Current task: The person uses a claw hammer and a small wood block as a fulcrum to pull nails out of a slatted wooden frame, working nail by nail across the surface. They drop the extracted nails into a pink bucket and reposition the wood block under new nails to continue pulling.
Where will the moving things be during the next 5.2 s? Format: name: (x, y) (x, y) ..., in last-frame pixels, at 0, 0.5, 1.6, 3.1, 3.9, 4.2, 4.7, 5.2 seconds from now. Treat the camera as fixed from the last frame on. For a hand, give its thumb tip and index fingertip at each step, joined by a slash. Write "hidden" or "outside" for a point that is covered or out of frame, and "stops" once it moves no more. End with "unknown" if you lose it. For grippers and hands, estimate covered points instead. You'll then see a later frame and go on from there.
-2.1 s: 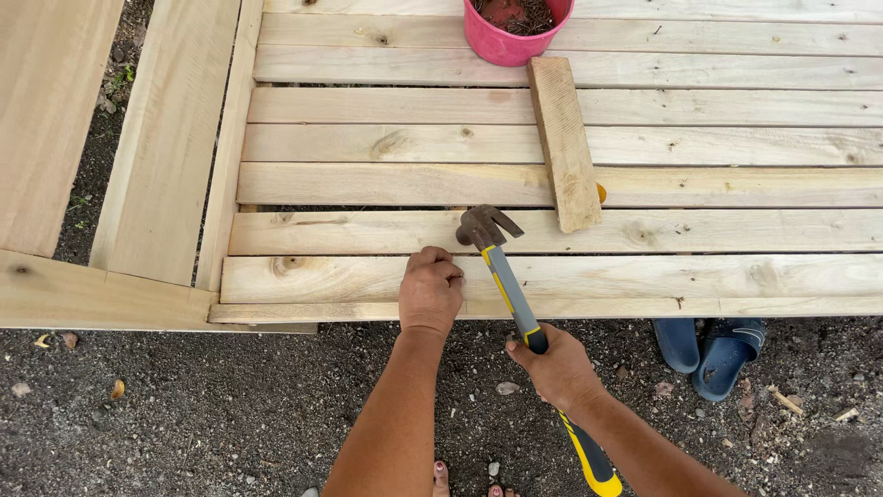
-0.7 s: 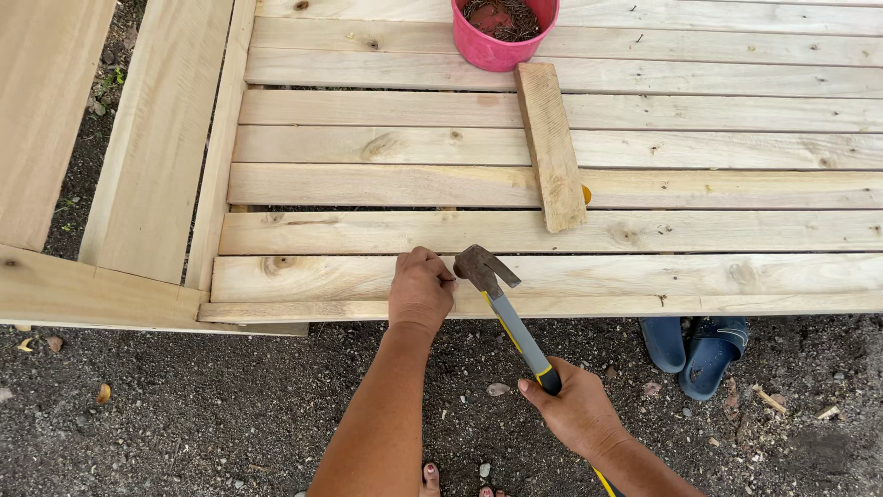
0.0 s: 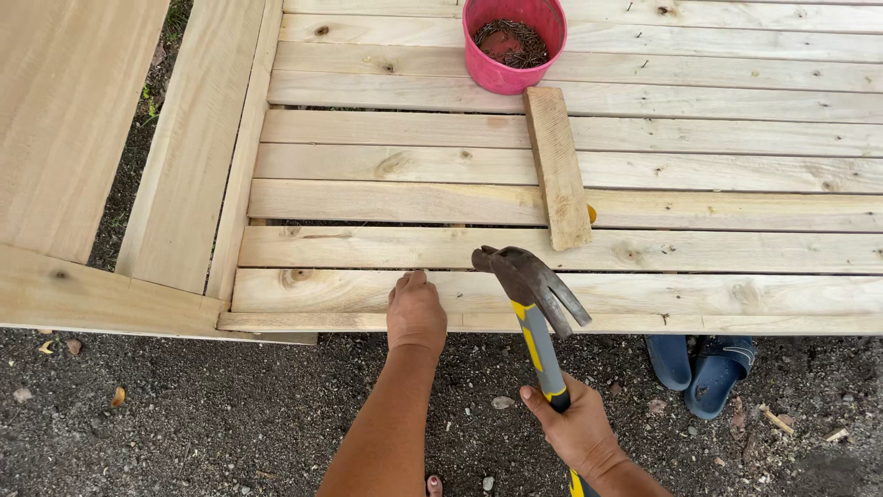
claw hammer with yellow and grey handle: (546, 366) (549, 363) (538, 357) (553, 351) (543, 355) (547, 351) (551, 353) (553, 252)
left hand: (426, 301)/(431, 300) (428, 300)/(426, 267) (429, 301)/(418, 268) (427, 294)/(421, 270) (424, 294)/(420, 269) (424, 303)/(417, 278) (425, 295)/(417, 271) (399, 247)/(415, 238)
right hand: (519, 390)/(536, 404) (518, 386)/(532, 402) (525, 383)/(539, 394) (544, 375)/(565, 383) (536, 381)/(551, 375) (539, 383)/(550, 370) (539, 376)/(559, 374) (523, 254)/(540, 273)

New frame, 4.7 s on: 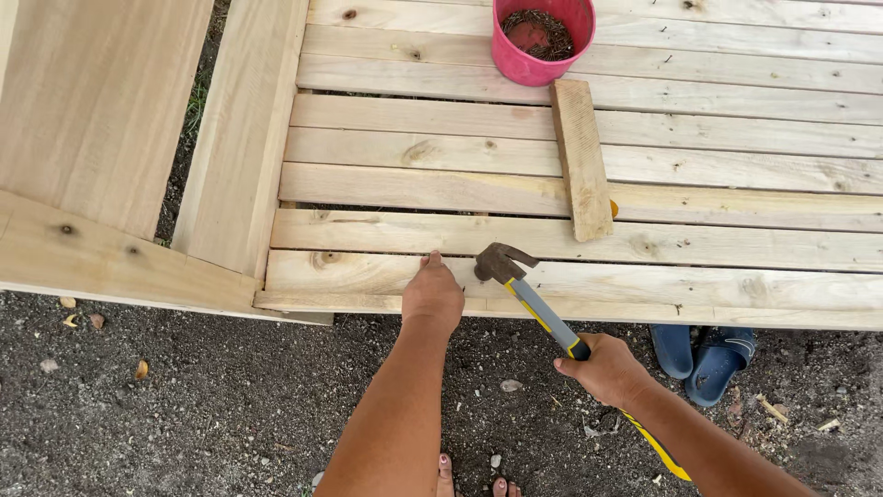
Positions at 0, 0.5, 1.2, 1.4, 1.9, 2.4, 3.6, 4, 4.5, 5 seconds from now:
claw hammer with yellow and grey handle: (568, 341) (576, 245) (649, 137) (619, 155) (623, 163) (630, 162) (639, 158) (617, 180) (567, 279) (571, 302)
small dark nail: hidden hidden hidden hidden hidden hidden (528, 74) (502, 104) (475, 219) (472, 230)
left hand: (449, 282)/(440, 259) (425, 236)/(440, 227) (530, 75)/(536, 62) (544, 90)/(542, 72) (551, 73)/(557, 73) (542, 75)/(555, 66) (527, 71)/(523, 70) (499, 103)/(500, 91) (472, 210)/(480, 204) (477, 227)/(473, 225)
right hand: (557, 362)/(575, 361) (547, 246)/(562, 264) (622, 126)/(630, 149) (600, 142)/(608, 162) (602, 149)/(609, 167) (605, 144)/(614, 161) (610, 158)/(623, 176) (587, 176)/(600, 199) (541, 276)/(557, 297) (547, 303)/(565, 315)

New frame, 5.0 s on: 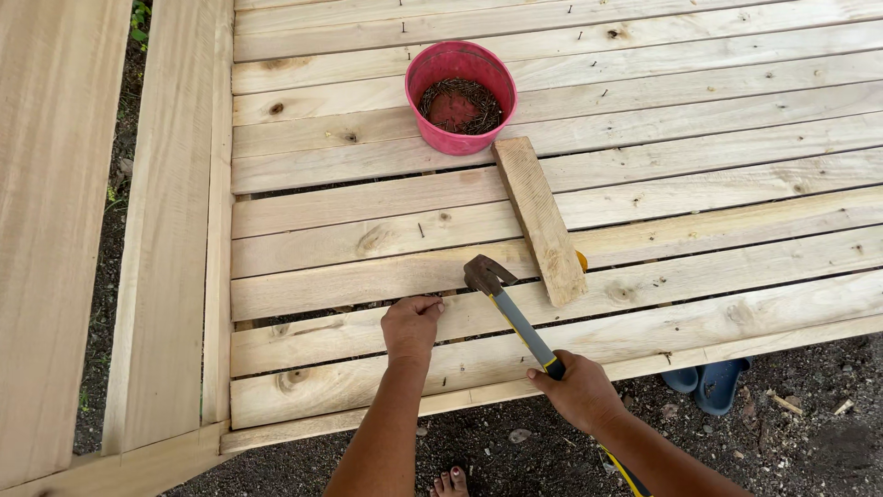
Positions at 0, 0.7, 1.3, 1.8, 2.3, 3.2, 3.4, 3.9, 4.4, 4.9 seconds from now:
claw hammer with yellow and grey handle: (552, 364) (554, 367) (552, 392) (546, 382) (550, 371) (547, 323) (545, 287) (547, 295) (543, 290) (547, 315)
small dark nail: (439, 305) (452, 310) (446, 311) (442, 311) hidden hidden hidden (460, 316) stops
small dark nail: (421, 231) (421, 231) (421, 231) (421, 231) (421, 231) (421, 231) (421, 231) (424, 233) (428, 236) (441, 265)
left hand: (443, 302)/(439, 299) (449, 308)/(451, 306) (446, 309)/(448, 311) (436, 315)/(438, 313) (435, 316)/(441, 314) (429, 294)/(431, 294) (412, 259)/(415, 253) (425, 241)/(431, 238) (421, 252)/(426, 236) (440, 263)/(440, 264)
right hand: (528, 372)/(549, 378) (530, 373)/(551, 380) (531, 405)/(554, 412) (528, 398)/(542, 395) (535, 387)/(549, 387) (521, 331)/(545, 342) (517, 295)/(541, 310) (521, 299)/(539, 307) (519, 297)/(539, 310) (521, 325)/(545, 340)

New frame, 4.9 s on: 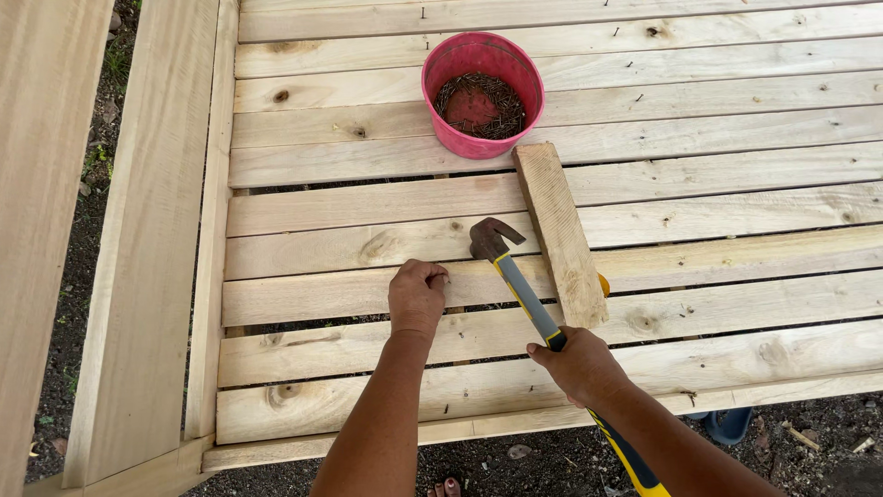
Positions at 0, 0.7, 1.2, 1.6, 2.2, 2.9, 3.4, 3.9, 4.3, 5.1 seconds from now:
claw hammer with yellow and grey handle: (556, 340) (554, 348) (555, 363) (557, 358) (551, 351) (548, 346) (546, 368) (542, 329) (603, 281) (584, 198)
small wood block: (560, 235) (560, 235) (560, 235) (560, 235) (560, 235) (560, 235) (560, 235) (560, 235) (592, 222) (594, 219)
left hand: (444, 273)/(444, 275) (456, 283)/(454, 285) (454, 282)/(450, 287) (432, 295)/(436, 291) (431, 304)/(435, 289) (428, 308)/(435, 299) (432, 306)/(437, 294) (420, 279)/(429, 276) (449, 225)/(460, 209) (498, 125)/(496, 107)
right hand: (527, 348)/(552, 366) (528, 357)/(553, 378) (533, 378)/(552, 374) (530, 369)/(554, 380) (522, 364)/(542, 379) (521, 359)/(536, 369) (526, 381)/(548, 387) (513, 333)/(535, 352) (580, 282)/(591, 304) (558, 193)/(572, 216)

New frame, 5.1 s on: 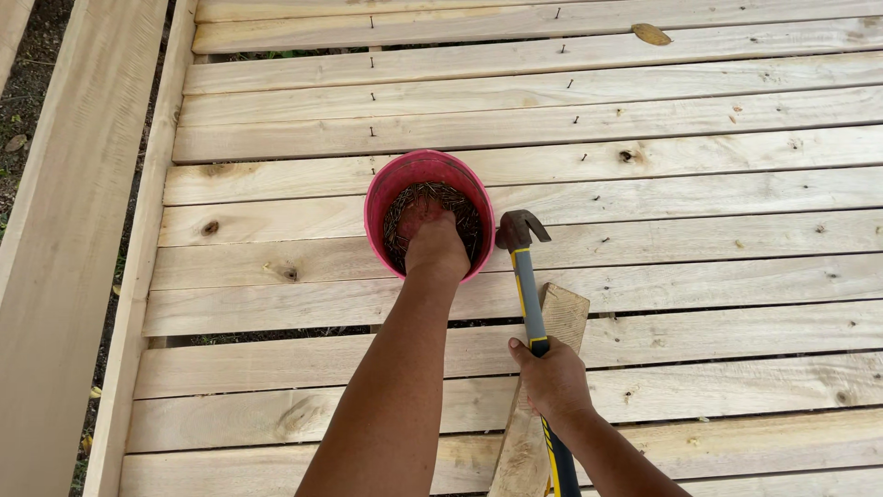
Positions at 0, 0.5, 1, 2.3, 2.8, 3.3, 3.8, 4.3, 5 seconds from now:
claw hammer with yellow and grey handle: (539, 348) (543, 344) (528, 403) (486, 489) (497, 485) (494, 484) (489, 492) (474, 496) (484, 482)
small dark nail: hidden (458, 239) (436, 238) (381, 384) (376, 367) (391, 378) (395, 377) (387, 380) (394, 377)
left hand: (451, 252)/(451, 227) (451, 237)/(454, 236) (433, 239)/(437, 234) (374, 390)/(376, 390) (370, 371)/(378, 366) (389, 378)/(393, 380) (391, 382)/(395, 380) (385, 381)/(389, 374) (366, 385)/(368, 386)
right hand: (510, 340)/(526, 367) (511, 337)/(529, 365) (495, 393)/(511, 425) (458, 493)/outside (465, 487)/outside (463, 489)/outside outside outside outside

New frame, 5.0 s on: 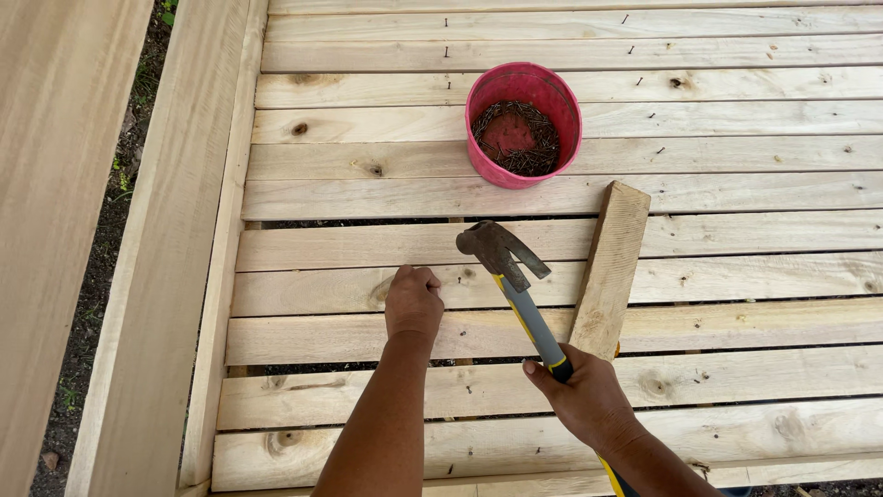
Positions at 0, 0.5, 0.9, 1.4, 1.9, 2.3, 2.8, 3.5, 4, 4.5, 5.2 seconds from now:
claw hammer with yellow and grey handle: (553, 356) (553, 355) (549, 355) (559, 329) (588, 282) (584, 237) (582, 240) (584, 237) (581, 248) (554, 292) (552, 323)
small dark nail: hidden hidden hidden hidden hidden hidden (536, 173) (496, 172) (466, 172) (451, 259) (450, 258)
left hand: (432, 289)/(435, 290) (431, 290)/(436, 290) (432, 290)/(437, 290) (434, 283)/(438, 287) (505, 151)/(511, 148) (513, 181)/(527, 161) (535, 173)/(533, 171) (506, 171)/(511, 156) (458, 167)/(464, 164) (453, 259)/(451, 255) (442, 256)/(450, 257)
right hand: (527, 367)/(543, 378) (526, 363)/(541, 371) (525, 364)/(544, 376) (530, 334)/(560, 357) (565, 288)/(582, 292) (566, 244)/(579, 244) (569, 248)/(577, 245) (570, 243)/(578, 242) (568, 257)/(576, 251) (531, 302)/(553, 317) (524, 329)/(547, 349)

